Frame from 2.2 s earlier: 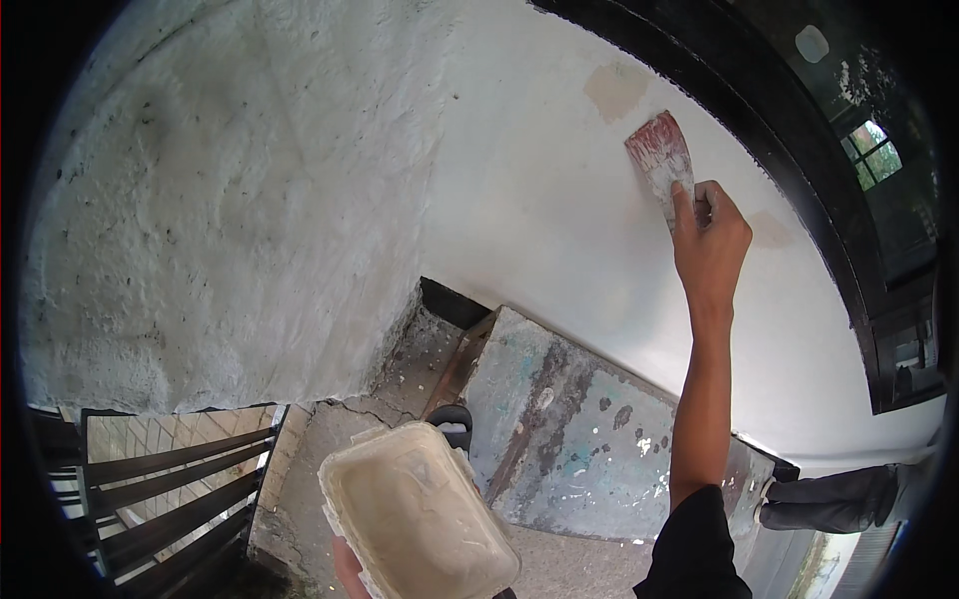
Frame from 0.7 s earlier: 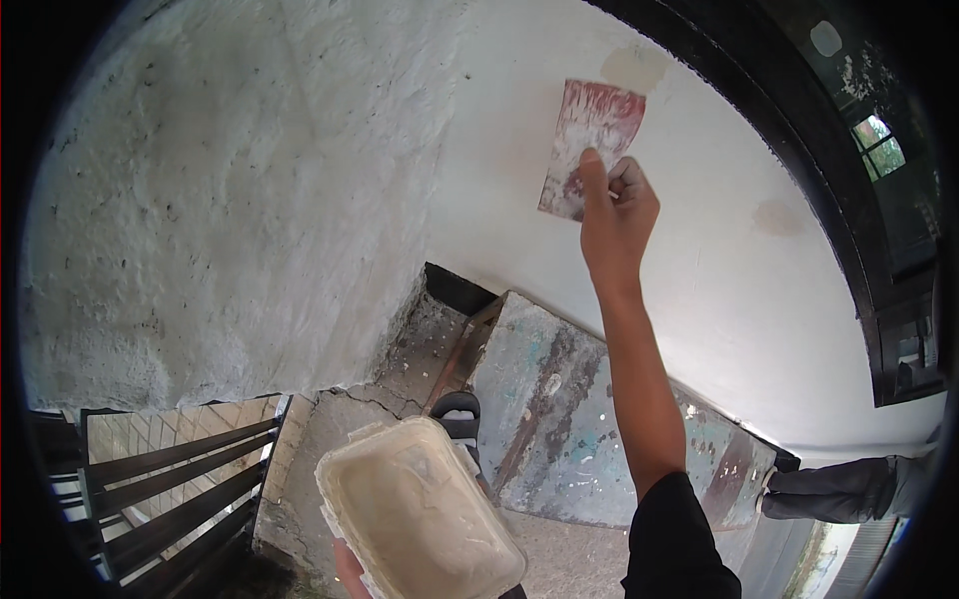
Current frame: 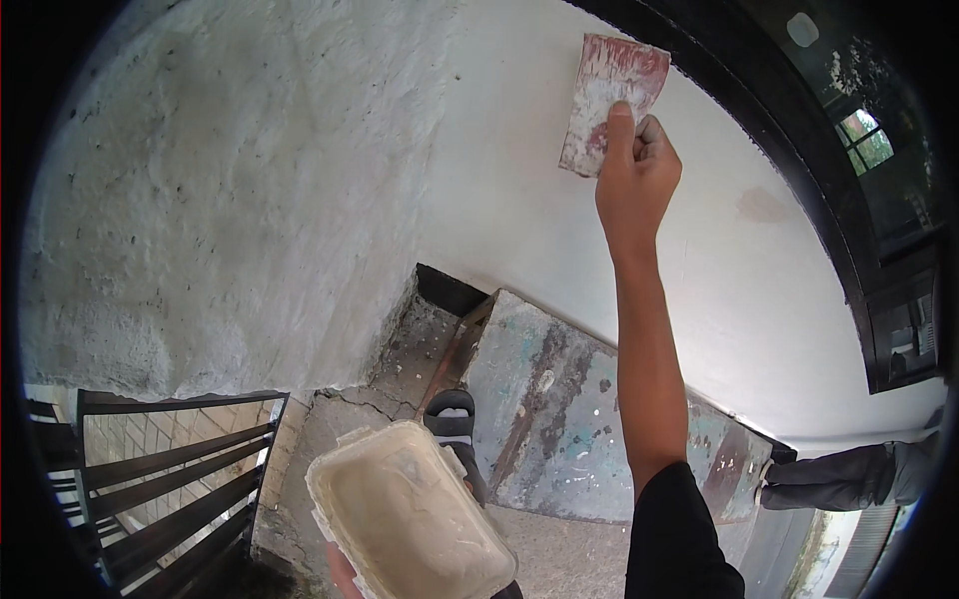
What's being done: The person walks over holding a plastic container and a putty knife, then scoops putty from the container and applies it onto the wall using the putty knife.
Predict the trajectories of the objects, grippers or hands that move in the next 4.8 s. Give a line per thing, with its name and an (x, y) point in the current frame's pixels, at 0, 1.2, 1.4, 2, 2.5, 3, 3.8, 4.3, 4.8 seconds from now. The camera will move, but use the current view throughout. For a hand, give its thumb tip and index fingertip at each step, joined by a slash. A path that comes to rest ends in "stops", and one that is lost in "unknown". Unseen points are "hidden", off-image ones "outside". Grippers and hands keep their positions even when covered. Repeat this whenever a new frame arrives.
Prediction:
red putty knife: (610, 105) (706, 118) (709, 116) (711, 112) (708, 113) (701, 99) (654, 131) (627, 150) (641, 107)
right hand: (610, 111)/(620, 165) (717, 120)/(727, 135) (718, 116)/(726, 128) (723, 113)/(732, 116) (719, 115)/(728, 119) (711, 94)/(722, 106) (673, 141)/(673, 148) (615, 158)/(615, 149) (640, 122)/(656, 146)

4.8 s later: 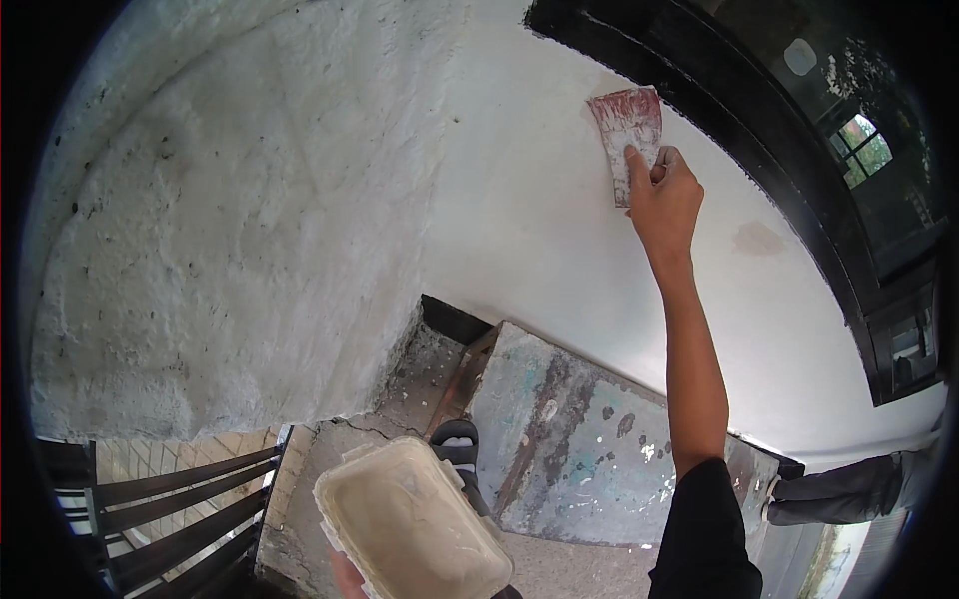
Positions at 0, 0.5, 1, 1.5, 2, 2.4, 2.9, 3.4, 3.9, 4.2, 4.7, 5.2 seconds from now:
beige plastic putty container: hidden hidden hidden hidden outside outside outside hidden outside (774, 480) (685, 444) (647, 430)
red putty knife: (631, 144) (613, 149) (677, 160) (639, 269) (643, 501) (684, 549) (675, 580) outside outside (739, 598) (719, 574) (688, 504)
right hand: (629, 160)/(645, 182) (634, 173)/(647, 176) (685, 172)/(701, 172) (649, 287)/(662, 295) (631, 519)/(636, 515) (695, 561)/(721, 549) (668, 598)/(673, 594) outside outside outside (705, 592)/(707, 587) (688, 528)/(681, 530)

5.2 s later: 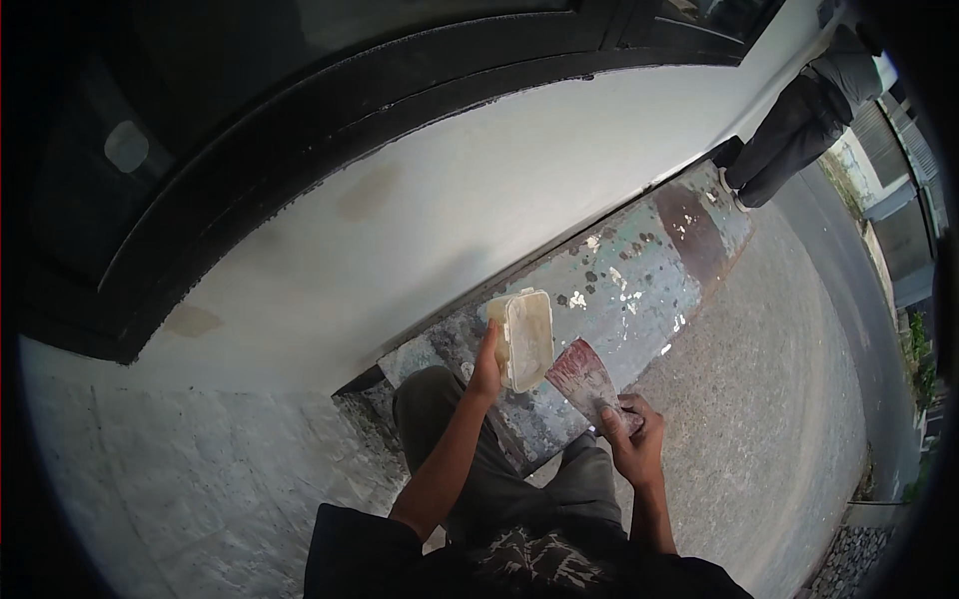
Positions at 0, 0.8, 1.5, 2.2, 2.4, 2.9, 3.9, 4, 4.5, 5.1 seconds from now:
beige plastic putty container: (520, 340) (490, 338) (503, 341) (491, 329) (486, 328) (388, 354) (364, 375) (362, 377) (437, 533) outside
red putty knife: (592, 388) (570, 363) (537, 372) (533, 365) (549, 349) (531, 292) (533, 316) (552, 321) (613, 329) (654, 321)
left hand: (486, 322)/(509, 313) (445, 322)/(463, 306) (457, 325)/(482, 314) (453, 324)/(474, 306) (448, 327)/(465, 305) (367, 395)/(342, 346) unknown
right hand: (608, 409)/(610, 408) (588, 381)/(591, 366) (558, 384)/(559, 371) (551, 373)/(548, 385) (571, 358)/(557, 362) (531, 326)/(526, 314) (545, 339)/(536, 333) (564, 341)/(552, 335) (623, 349)/(604, 339) (625, 315)/(613, 305)

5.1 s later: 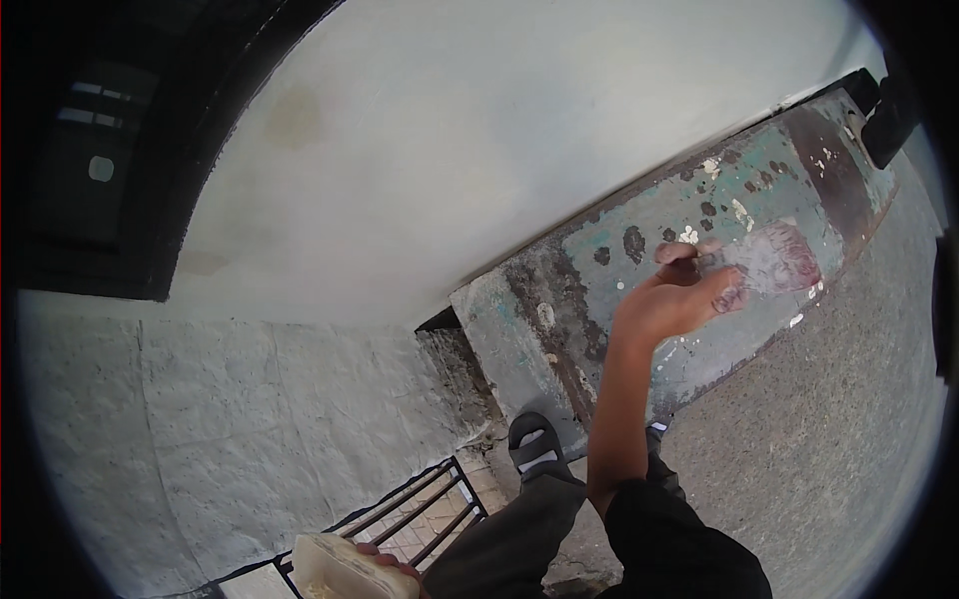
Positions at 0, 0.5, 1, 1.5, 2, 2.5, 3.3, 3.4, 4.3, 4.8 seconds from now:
beige plastic putty container: (348, 571) (342, 576) (336, 571) (330, 568) (328, 561) (325, 556) (339, 565) stops
red putty knife: (761, 267) (564, 244) (534, 158) (477, 145) (540, 142) (496, 179) (539, 144) (540, 149) (533, 149) (568, 149)
left hand: outside/(333, 549) outside/(324, 567) outside/(325, 560) outside/(322, 563) (310, 594)/(322, 556) (305, 589)/(320, 550) (309, 595)/(325, 552) (311, 596)/(323, 552) (306, 587)/(327, 541) (316, 595)/(331, 551)
right hand: (715, 250)/(700, 234) (546, 265)/(554, 254) (501, 180)/(533, 162) (451, 182)/(489, 150) (522, 173)/(551, 153) (482, 213)/(514, 187) (547, 173)/(544, 141) (549, 179)/(545, 146) (541, 178)/(544, 144) (570, 170)/(551, 167)

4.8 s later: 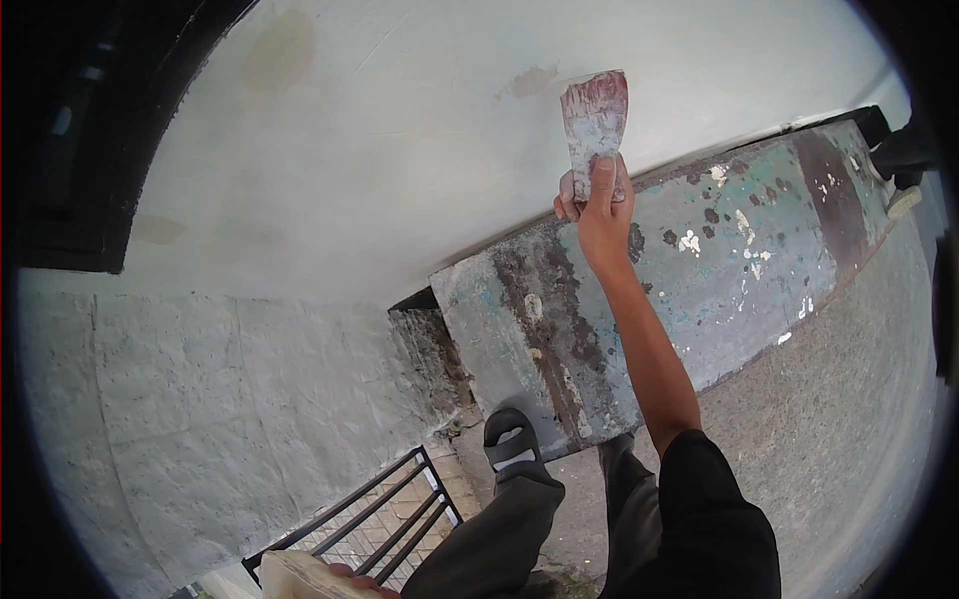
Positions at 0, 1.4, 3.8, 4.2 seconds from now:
red putty knife: (595, 132) (545, 119) (459, 156) (599, 130)
right hand: (596, 154)/(571, 149) (512, 181)/(540, 139) (447, 208)/(468, 171) (597, 151)/(588, 162)

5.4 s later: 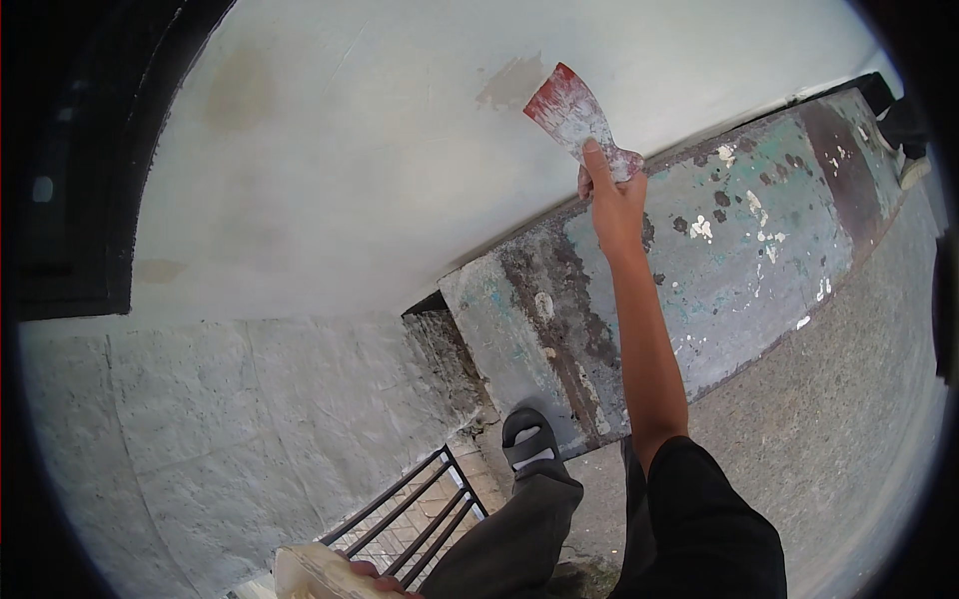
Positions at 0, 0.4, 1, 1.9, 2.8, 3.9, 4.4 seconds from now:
beige plastic putty container: (330, 575) (327, 555) (338, 341) (379, 262) (327, 291) hidden (350, 282)
red putty knife: (578, 123) (466, 169) (555, 144) (582, 122) (571, 92) (480, 163) (530, 128)
left hand: (298, 594)/(327, 565) (293, 584)/(316, 530) (277, 395)/(291, 313) (310, 305)/(320, 241) (275, 358)/(270, 274) unknown
right hand: (584, 147)/(578, 169) (486, 211)/(481, 168) (539, 192)/(545, 146) (567, 158)/(586, 117) (575, 98)/(592, 124) (489, 212)/(482, 172) (512, 167)/(526, 142)

